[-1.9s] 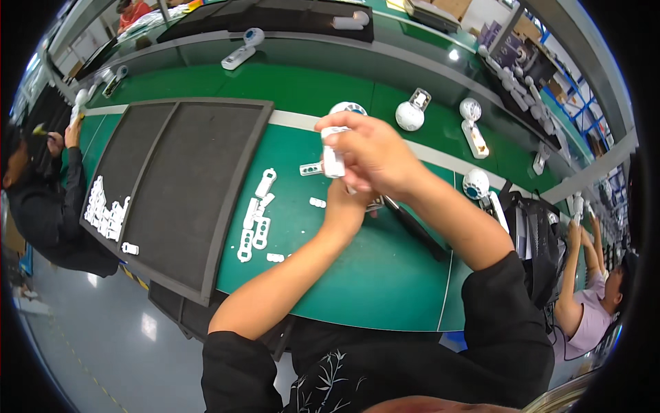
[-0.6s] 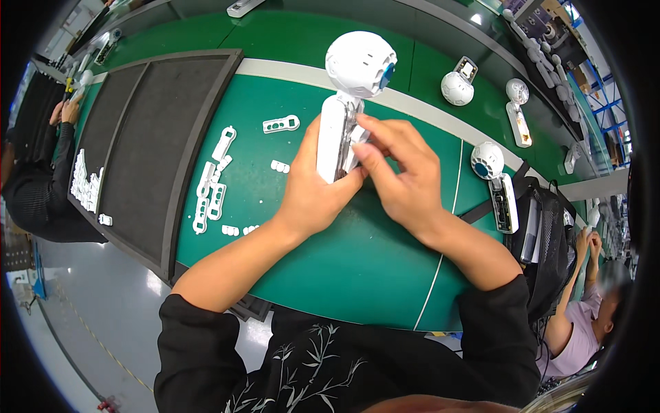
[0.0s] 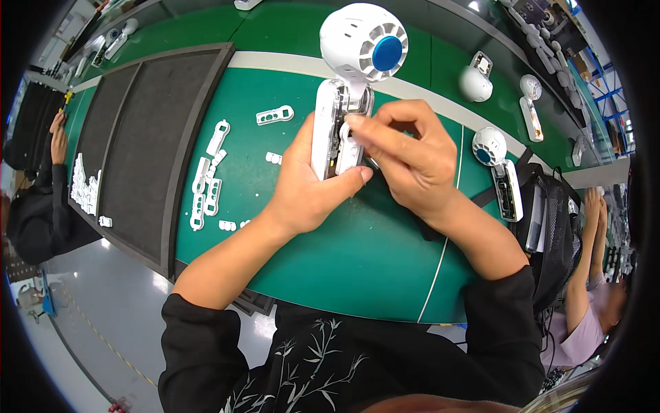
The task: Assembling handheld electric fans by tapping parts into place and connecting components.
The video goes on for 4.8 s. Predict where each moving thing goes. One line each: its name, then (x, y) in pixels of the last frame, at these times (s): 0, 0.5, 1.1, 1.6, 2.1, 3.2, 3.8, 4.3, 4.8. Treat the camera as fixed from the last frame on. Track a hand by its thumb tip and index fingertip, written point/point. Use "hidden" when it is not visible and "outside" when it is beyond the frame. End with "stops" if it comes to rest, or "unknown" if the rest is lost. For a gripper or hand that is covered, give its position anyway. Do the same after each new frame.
white handheld fan: (351, 88) (271, 64) (308, 52) (309, 76) (299, 76) (328, 81) (310, 86) (288, 97) (296, 100)
white plastic button cover: (348, 148) (288, 96) (318, 95) (311, 107) (300, 107) (326, 110) (311, 117) (295, 127) (302, 127)
black-handled mallet with yellow tip: (412, 212) (390, 137) (369, 146) (525, 211) (406, 114) (424, 172) (419, 148) (397, 144) (398, 143)
left hand: (364, 170)/(350, 119) (318, 110)/(299, 83) (339, 129)/(322, 92) (335, 133)/(323, 97) (265, 94)/(324, 100) (279, 97)/(331, 108) (280, 100)/(335, 110) (287, 124)/(319, 101) (287, 129)/(323, 104)
right hand: (365, 136)/(359, 124) (368, 127)/(383, 131) (444, 155)/(428, 176) (502, 169)/(447, 188) (396, 102)/(399, 124) (411, 161)/(406, 196) (444, 130)/(414, 157) (378, 137)/(376, 134) (381, 129)/(378, 129)

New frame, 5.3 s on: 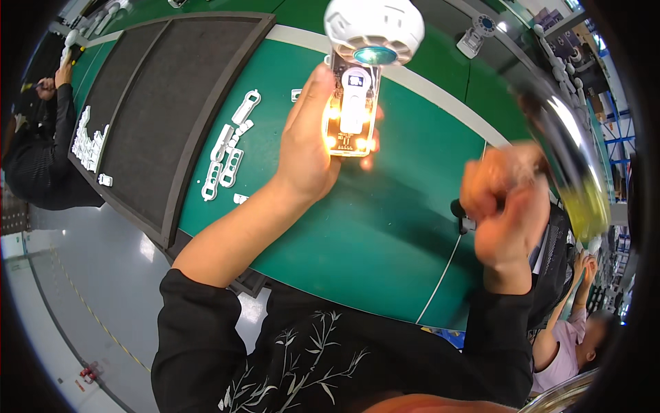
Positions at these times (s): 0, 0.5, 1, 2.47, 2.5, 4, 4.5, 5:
white handheld fan: (360, 72) (364, 76) (338, 66) hidden hidden hidden hidden hidden
white plastic button cover: (354, 100) (356, 103) (338, 94) hidden hidden hidden hidden hidden
black-handled mallet with yellow tip: (531, 170) (499, 158) (407, 147) (410, 116) stops
white handheld fan: hidden hidden outside outside outside (289, 64) (290, 58) (310, 52)
white plastic button cover: (105, 180) (105, 180) (105, 180) (105, 180) (105, 180) (105, 180) (128, 168) (198, 139)
left hand: (314, 70)/(371, 84) (313, 66)/(373, 86) (330, 76)/(351, 75) (399, 178)/(374, 189) (397, 176)/(374, 186) (395, 101)/(358, 75) (279, 59)/(259, 54) (347, 86)/(331, 77)
right hand: (472, 134)/(453, 151) (439, 156)/(435, 194) (408, 128)/(405, 132) outside outside (123, 160)/(107, 155) (131, 154)/(126, 150) (216, 151)/(208, 106)

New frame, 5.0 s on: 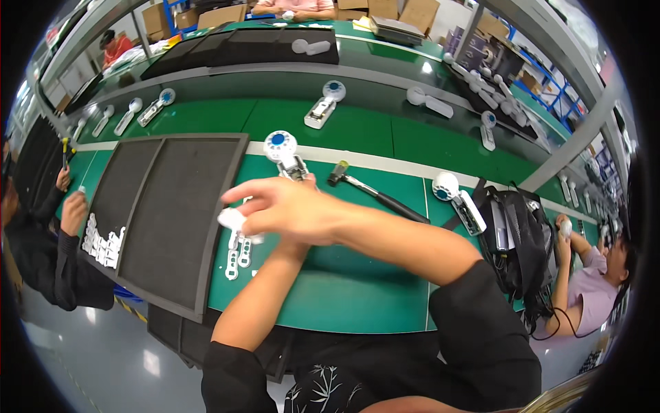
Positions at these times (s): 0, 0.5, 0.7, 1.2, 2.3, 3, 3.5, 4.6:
black-handled mallet with yellow tip: (377, 194) (377, 194) (377, 194) (377, 194) (372, 182) (430, 178) (376, 181) (375, 228)
white handheld fan: (288, 160) (324, 165) (342, 163) (351, 171) (314, 152) (298, 159) (306, 138) (449, 170)
white plastic button cover: (235, 221) (377, 186) (374, 184) (362, 200) (318, 179) (313, 171) (307, 166) (374, 202)
left hand: (315, 177)/(303, 174) (332, 187)/(323, 178) (351, 200)/(329, 175) (350, 210)/(321, 165) (336, 191)/(319, 169) (336, 188)/(318, 160) (330, 183)/(310, 154) (344, 176)/(362, 190)
right hand: (245, 229)/(229, 204) (373, 170)/(366, 177) (375, 169)/(367, 175) (356, 208)/(351, 202) (372, 184)/(380, 183) (397, 201)/(393, 222) (379, 200)/(381, 215) (379, 145)/(373, 122)

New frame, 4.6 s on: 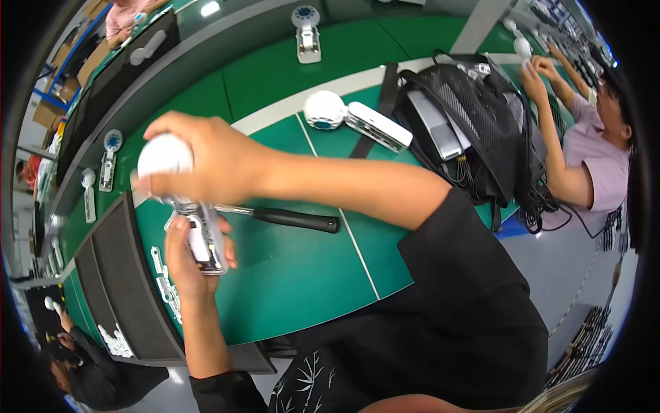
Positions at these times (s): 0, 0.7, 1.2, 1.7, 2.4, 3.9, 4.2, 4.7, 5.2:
white handheld fan: (188, 201) (219, 87) (399, 12) (399, 12) (399, 12) (399, 12) (399, 12) hidden hidden
white plastic button cover: (199, 237) (203, 145) (212, 97) (212, 97) hidden hidden hidden hidden hidden
white handheld fan: (89, 194) (89, 194) (89, 194) (87, 192) (108, 282) (128, 284) (164, 246) (148, 211) (203, 219)
white plastic button cover: hidden hidden hidden hidden (133, 251) (151, 253) (178, 209) (188, 194) (197, 224)
left hand: (173, 216)/(208, 206) (215, 95)/(204, 83) (132, 157)/(117, 158) (115, 184)/(99, 187) (164, 216)/(148, 209) (119, 225)/(131, 215) (131, 222)/(140, 204) (195, 222)/(169, 193) (219, 221)/(177, 201)
right hand: (150, 191)/(161, 139) (210, 173)/(210, 172) (215, 174)/(216, 174) (220, 170)/(220, 170) (121, 248)/(123, 243) (147, 257)/(149, 256) (173, 200)/(173, 204) (183, 189)/(182, 185) (194, 219)/(170, 190)

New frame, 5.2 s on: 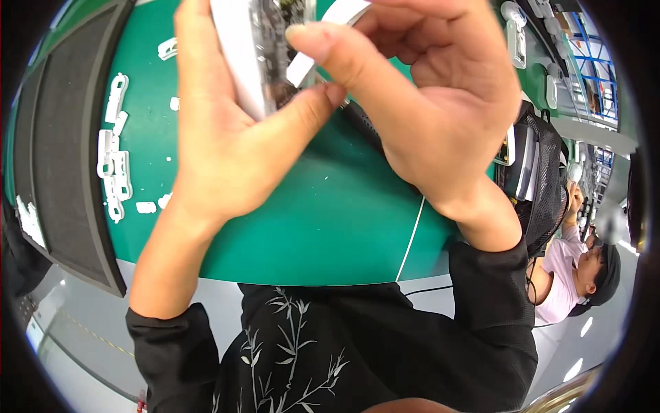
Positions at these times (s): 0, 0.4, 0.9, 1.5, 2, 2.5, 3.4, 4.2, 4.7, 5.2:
black-handled mallet with yellow tip: (366, 124) (366, 124) (503, 32) outside outside (318, 94) stops
white handheld fan: (263, 46) (243, 21) outside outside outside (274, 33) (527, 10) stops
white plastic button cover: (322, 41) (249, 16) outside outside outside (250, 105) hidden hidden hidden hidden
left hand: (346, 68)/outside (298, 37)/outside (262, 15)/outside (294, 19)/outside (292, 34)/outside (212, 34)/(247, 40) unknown
right hand: (324, 27)/outside (333, 43)/(352, 33) (489, 40)/(435, 62) (414, 3)/(386, 55) (450, 15)/(402, 67) outside (315, 16)/outside (285, 101)/(282, 88) (303, 99)/(302, 90) (305, 96)/(306, 90)

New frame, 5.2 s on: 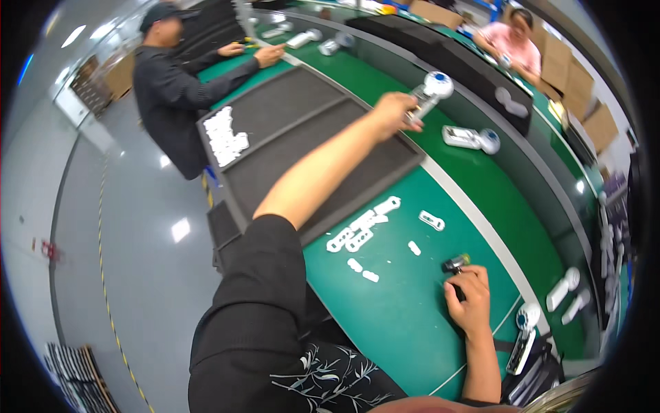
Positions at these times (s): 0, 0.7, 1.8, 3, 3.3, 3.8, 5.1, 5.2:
black-handled mallet with yellow tip: (461, 289) (461, 289) (461, 289) (461, 289) (461, 289) (461, 289) (543, 332) (522, 302)
white handheld fan: (427, 98) (376, 130) (385, 138) (509, 217) (495, 259) (488, 263) (502, 239) (511, 243)
white plastic button cover: hidden hidden hidden (525, 271) (510, 291) (494, 278) (485, 250) (494, 255)
left hand: (406, 102)/(410, 102) (373, 149)/(372, 137) (376, 152)/(373, 137) (481, 264)/(490, 224) (486, 295)/(495, 242) (483, 284)/(493, 249) (487, 272)/(494, 244) (490, 276)/(497, 250)
right hand: (446, 285)/(449, 283) (312, 181)/(307, 167) (224, 157)/(226, 156) (519, 277)/(523, 265) (505, 296)/(525, 292) (492, 280)/(516, 275) (505, 312)/(496, 323) (535, 330)/(512, 337)

